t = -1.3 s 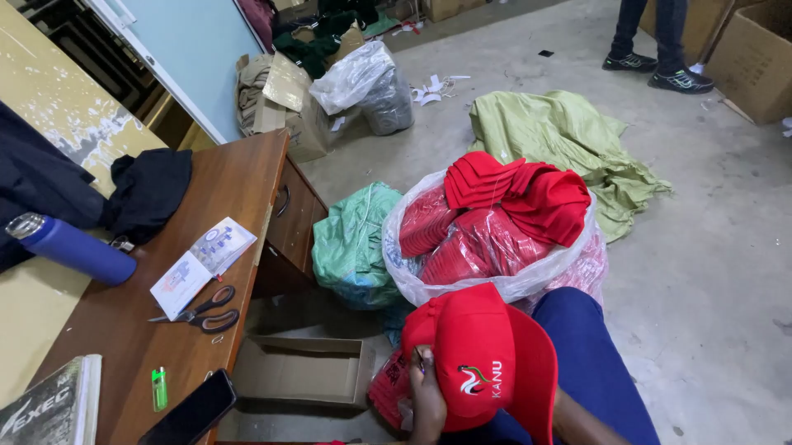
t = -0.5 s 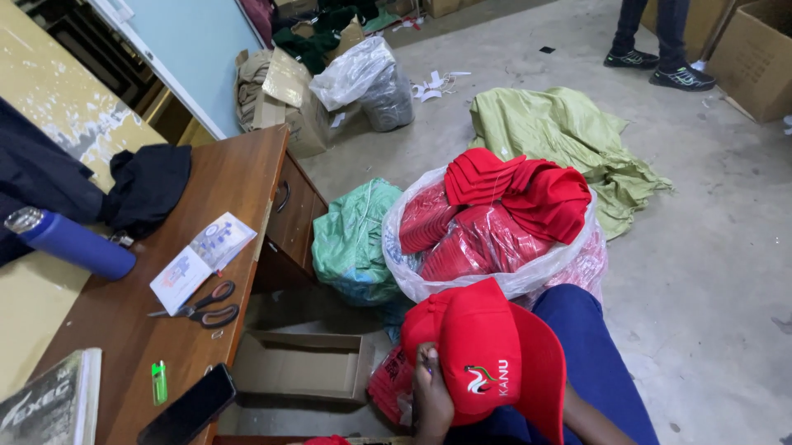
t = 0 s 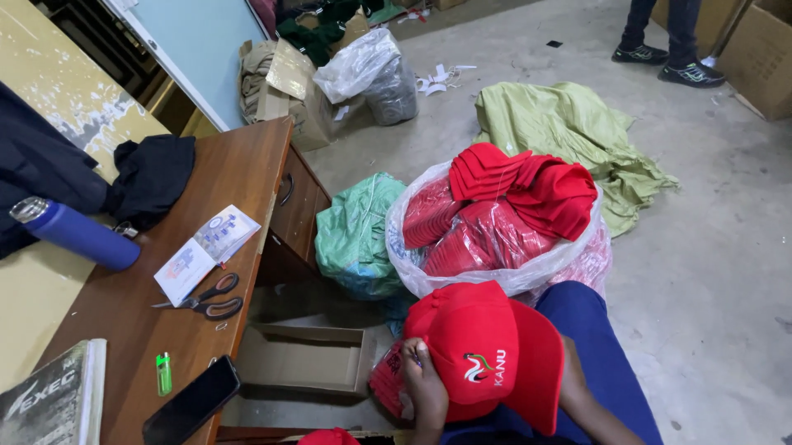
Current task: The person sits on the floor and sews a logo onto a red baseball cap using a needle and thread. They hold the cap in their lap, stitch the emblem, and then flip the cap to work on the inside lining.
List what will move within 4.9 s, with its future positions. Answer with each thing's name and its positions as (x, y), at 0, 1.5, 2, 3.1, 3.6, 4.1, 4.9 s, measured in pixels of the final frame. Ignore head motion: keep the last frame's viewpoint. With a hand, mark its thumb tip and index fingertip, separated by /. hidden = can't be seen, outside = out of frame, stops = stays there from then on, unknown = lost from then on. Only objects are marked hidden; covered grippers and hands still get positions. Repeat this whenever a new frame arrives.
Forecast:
red KANU baseball cap: (490, 354) (485, 363) (485, 364) (475, 359) stops
small purple thread snips: (416, 358) (462, 383) (383, 330) (475, 379) (483, 378) stops
left hand: (417, 345)/(426, 348) (464, 384)/(466, 359) (396, 320)/(388, 312) (483, 389)/(476, 359) (491, 388)/(481, 362) stops
right hand: (500, 395)/(487, 385) (508, 343)/(482, 349) (513, 343)/(488, 345) (512, 331)/(481, 329) (513, 332)/(481, 331) (512, 335)/(482, 338) (510, 336)/(486, 344)

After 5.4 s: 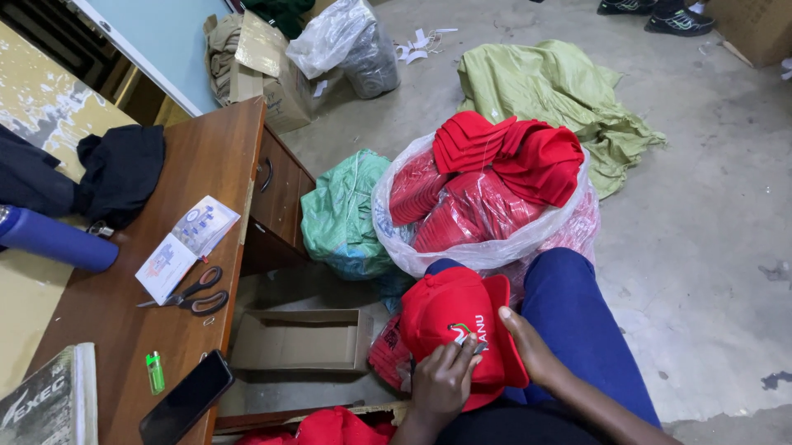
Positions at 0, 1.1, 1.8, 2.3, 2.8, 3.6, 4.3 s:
right hand: (499, 308)/(475, 319) (502, 324)/(475, 318) (499, 327)/(475, 321) (502, 322)/(475, 317) (506, 327)/(488, 312) (504, 326)/(486, 313) (511, 317)/(484, 319)

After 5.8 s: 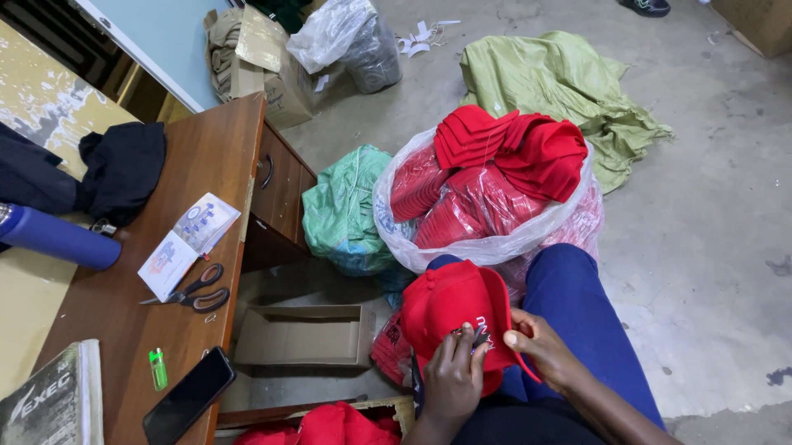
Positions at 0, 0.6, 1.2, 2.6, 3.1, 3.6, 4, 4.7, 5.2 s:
small purple thread snips: (478, 337) (476, 337) (473, 335) (444, 356) (440, 354) (448, 344) (448, 345) (465, 352) (469, 353)
left hand: (486, 347)/(470, 325) (479, 345)/(469, 327) (481, 341)/(464, 322) (455, 355)/(447, 333) (453, 356)/(449, 334) (450, 350)/(449, 334) (450, 350)/(447, 333) (469, 360)/(465, 340) (473, 362)/(471, 341)

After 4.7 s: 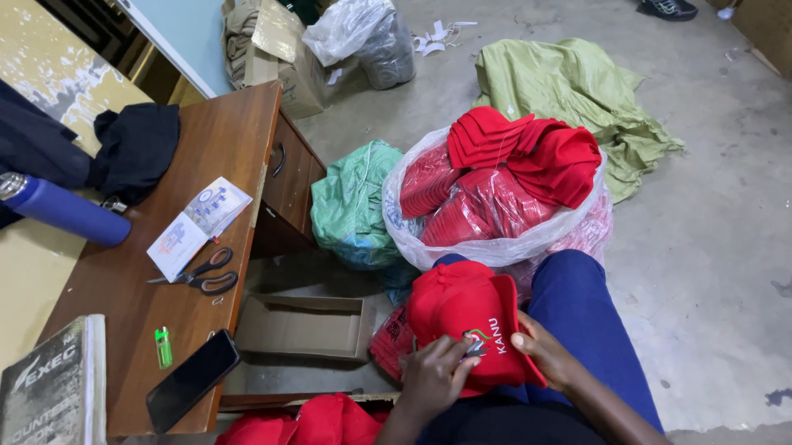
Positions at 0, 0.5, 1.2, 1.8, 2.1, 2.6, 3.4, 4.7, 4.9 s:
red KANU baseball cap: (479, 334) (478, 334) (474, 332) (473, 332) (476, 333) (485, 335) (353, 409) hidden hidden
red KANU baseball cap: (428, 294) (428, 294) (428, 294) (428, 294) (428, 294) (428, 294) (428, 294) (447, 331) (464, 326)
small purple thread snips: (471, 350) (475, 351) (477, 348) (479, 347) (481, 345) (436, 372) (329, 365) (404, 293) (401, 303)
left hand: (475, 359)/(472, 338) (480, 361)/(478, 340) (479, 356)/(478, 339) (481, 354)/(479, 337) (484, 354)/(479, 335) (457, 373)/(480, 369) (341, 366)/(339, 374) (413, 285)/(422, 286) (412, 294)/(420, 296)
right hand: (515, 338)/(483, 311) (511, 335)/(483, 312) (505, 334)/(486, 310) (504, 341)/(485, 313) (506, 335)/(485, 312) (522, 321)/(482, 315) (491, 360)/(481, 350) (514, 347)/(495, 333) (526, 320)/(533, 284)

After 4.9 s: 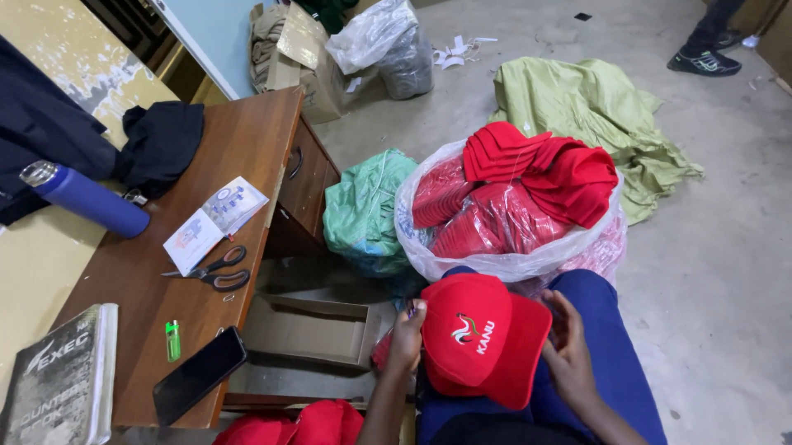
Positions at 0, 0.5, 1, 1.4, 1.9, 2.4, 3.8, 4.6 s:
red KANU baseball cap: (481, 339) (497, 338) (509, 331) (514, 335) (513, 346) (506, 346) (543, 357) (568, 359)
small purple thread snips: (411, 311) (425, 323) (430, 329) (444, 340) (422, 337) (401, 334) (416, 325) (449, 330)
left hand: (423, 303)/(431, 305) (433, 315)/(440, 318) (439, 320)/(448, 324) (443, 326)/(453, 315) (464, 339)/(459, 335) (430, 332)/(438, 326) (431, 339)/(444, 324) (469, 332)/(469, 327)
right hand: (539, 337)/(547, 302) (527, 379)/(519, 360) (530, 397)/(533, 393) (531, 355)/(538, 364) (527, 325)/(530, 328) (524, 337)/(541, 313) (530, 369)/(505, 353) (527, 364)/(520, 337)

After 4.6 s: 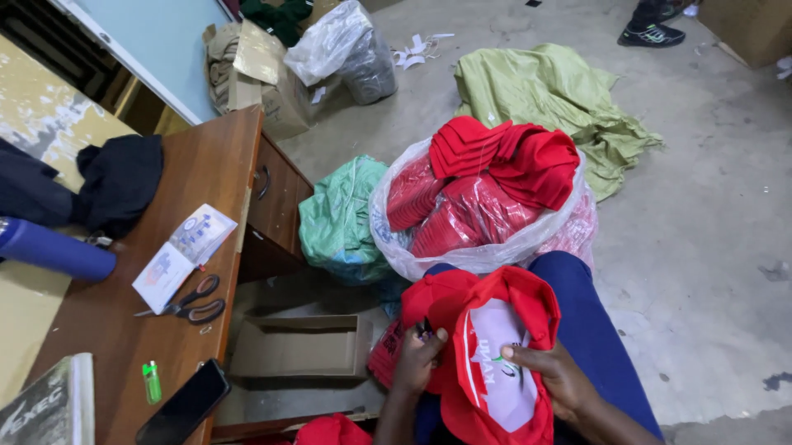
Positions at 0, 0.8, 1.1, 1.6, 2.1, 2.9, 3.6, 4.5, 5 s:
red KANU baseball cap: (497, 354) (522, 347) (514, 351) (516, 353) (514, 354) (513, 356) stops
small purple thread snips: (424, 329) (483, 384) (484, 388) (491, 383) (497, 380) stops
left hand: (444, 328)/(444, 323) (500, 402)/(483, 346) (491, 391)/(487, 356) (498, 389)/(489, 358) (501, 387)/(490, 357) (493, 383)/(491, 357) stops
right hand: (500, 352)/(493, 326) (511, 343)/(504, 318) (509, 346)/(503, 321) (512, 348)/(502, 326) (507, 350)/(498, 329) (508, 349)/(499, 328) (510, 354)/(497, 339) (509, 356)/(493, 344) (511, 358)/(495, 351)

